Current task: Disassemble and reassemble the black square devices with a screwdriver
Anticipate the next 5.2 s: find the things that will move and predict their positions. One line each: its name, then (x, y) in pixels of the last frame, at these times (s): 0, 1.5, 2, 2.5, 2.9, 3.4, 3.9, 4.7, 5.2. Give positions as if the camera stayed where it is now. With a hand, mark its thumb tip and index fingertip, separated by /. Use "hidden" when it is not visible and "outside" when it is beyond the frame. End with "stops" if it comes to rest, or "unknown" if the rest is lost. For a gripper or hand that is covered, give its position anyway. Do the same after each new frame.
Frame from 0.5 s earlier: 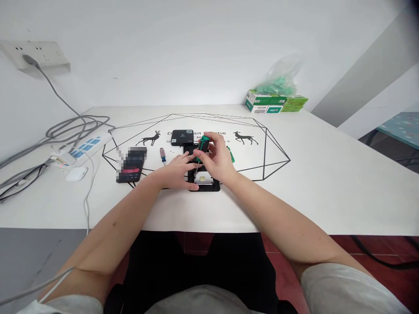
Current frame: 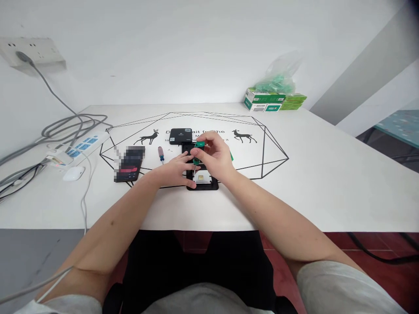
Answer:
right hand: (190, 151)/(194, 143) (208, 130)/(200, 139) (203, 137)/(201, 140) (201, 140)/(200, 136) (198, 142)/(202, 138) (196, 144)/(198, 136) (194, 147)/(198, 137) (199, 143)/(195, 133) (201, 144)/(195, 134)

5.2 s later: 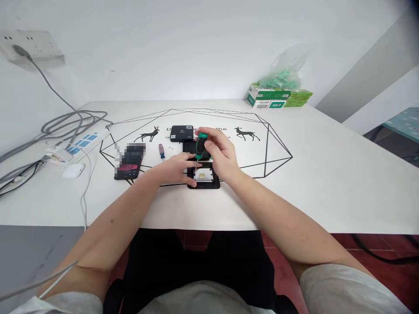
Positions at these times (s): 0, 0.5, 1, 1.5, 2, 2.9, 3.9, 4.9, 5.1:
green and black screwdriver: (200, 148) (205, 145) (217, 139) (215, 141) stops
left hand: (196, 186)/(204, 167) (196, 185)/(200, 169) (183, 155)/(185, 159) (189, 159)/(192, 154) (198, 178)/(198, 167) (197, 178)/(198, 168) (197, 175)/(198, 167) stops
right hand: (203, 141)/(197, 132) (200, 141)/(205, 126) (210, 134)/(216, 121) (210, 138)/(212, 125) (205, 137)/(213, 132) (214, 132)/(212, 131) (228, 119)/(214, 127) (220, 125)/(215, 125) (213, 129)/(215, 128)

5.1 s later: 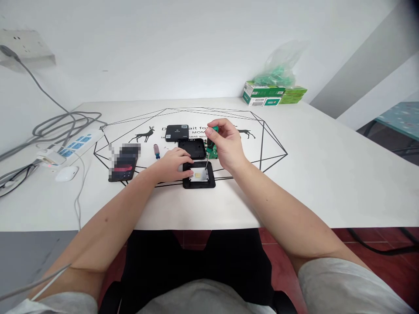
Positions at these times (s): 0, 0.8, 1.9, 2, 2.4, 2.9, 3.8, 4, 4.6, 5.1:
green and black screwdriver: (210, 143) (210, 141) (210, 142) (211, 141) (210, 142) (208, 141) (214, 135) (213, 141) (208, 147) (208, 154)
left hand: (192, 173)/(193, 166) (192, 173)/(193, 166) (192, 172)/(193, 166) (192, 172)/(193, 166) (191, 172)/(193, 166) (192, 172)/(193, 166) (175, 151)/(178, 153) (166, 149)/(169, 150) (196, 175)/(197, 157) (197, 186)/(198, 166)
right hand: (206, 128)/(209, 127) (209, 127)/(208, 122) (211, 127)/(208, 120) (214, 125)/(208, 123) (202, 132)/(206, 123) (200, 135)/(204, 123) (212, 124)/(219, 117) (207, 132)/(211, 124) (203, 139)/(203, 130) (199, 146)/(204, 139)

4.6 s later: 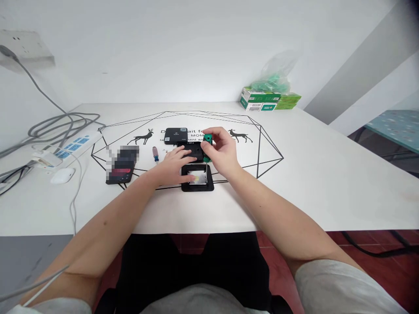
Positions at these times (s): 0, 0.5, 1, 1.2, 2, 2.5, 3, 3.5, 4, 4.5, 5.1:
green and black screwdriver: (207, 151) (206, 158) (214, 156) (213, 158) (211, 160) (211, 161) (211, 162) (211, 163) (211, 161) stops
left hand: (194, 177)/(195, 160) (195, 189)/(197, 169) (193, 189)/(195, 168) (192, 188)/(197, 161) (192, 188)/(194, 160) (193, 189)/(195, 160) (193, 189)/(194, 159) (193, 189)/(194, 160) (193, 189)/(194, 159) (193, 189)/(194, 159) (195, 185)/(194, 159)
right hand: (201, 143)/(202, 134) (197, 150)/(202, 143) (218, 139)/(213, 143) (218, 145)/(210, 148) (215, 145)/(212, 148) (215, 144)/(210, 150) (219, 144)/(212, 152) (217, 146)/(210, 153) (215, 142)/(211, 151) (214, 149)/(213, 147) (214, 145)/(210, 149)

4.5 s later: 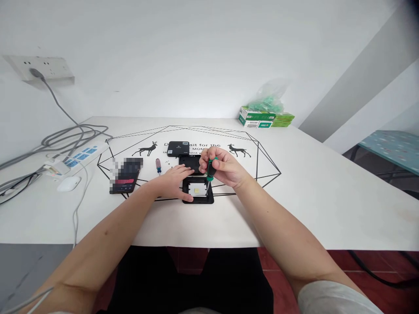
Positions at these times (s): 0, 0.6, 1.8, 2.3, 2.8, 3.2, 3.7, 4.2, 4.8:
green and black screwdriver: (211, 171) (210, 173) (212, 175) (211, 172) (212, 171) (213, 170) (211, 169) (211, 168) (212, 154)
left hand: (194, 201)/(195, 171) (196, 197)/(196, 172) (196, 191)/(196, 173) (196, 191)/(196, 173) (195, 190)/(194, 171) (195, 193)/(195, 171) (194, 193)/(194, 171) (195, 197)/(195, 171) (199, 183)/(196, 186)
right hand: (214, 163)/(214, 161) (214, 160)/(210, 163) (220, 165)/(212, 166) (217, 161)/(210, 161) (216, 160)/(209, 161) (217, 154)/(208, 157) (214, 160)/(205, 156) (208, 164)/(204, 151) (214, 145)/(217, 138)

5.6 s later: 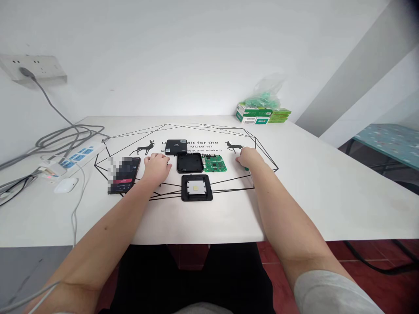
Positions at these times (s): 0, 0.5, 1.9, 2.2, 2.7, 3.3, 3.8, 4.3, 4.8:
green and black screwdriver: (246, 168) (245, 160) stops
silver metal plate with yellow pad: (196, 188) (197, 187) (214, 179) (216, 180) (217, 184) (217, 184) (217, 184) (217, 184) hidden
green circuit board: (215, 163) (215, 163) (215, 163) (215, 163) (215, 163) (211, 163) (211, 163) (208, 153) (188, 162)
left hand: (172, 162)/(172, 163) (193, 197)/(193, 179) (188, 194)/(183, 184) (189, 188)/(190, 174) (187, 178)/(185, 171) (186, 179)/(186, 172) (185, 170)/(184, 173) (184, 171)/(186, 175) (187, 174)/(182, 168)
right hand: (237, 161)/(240, 157) (200, 198)/(195, 187) (220, 187)/(215, 178) (223, 187)/(216, 178) (211, 179)/(208, 172) (217, 172)/(214, 175) (217, 172)/(214, 174) (218, 157)/(216, 158) (195, 167)/(192, 169)

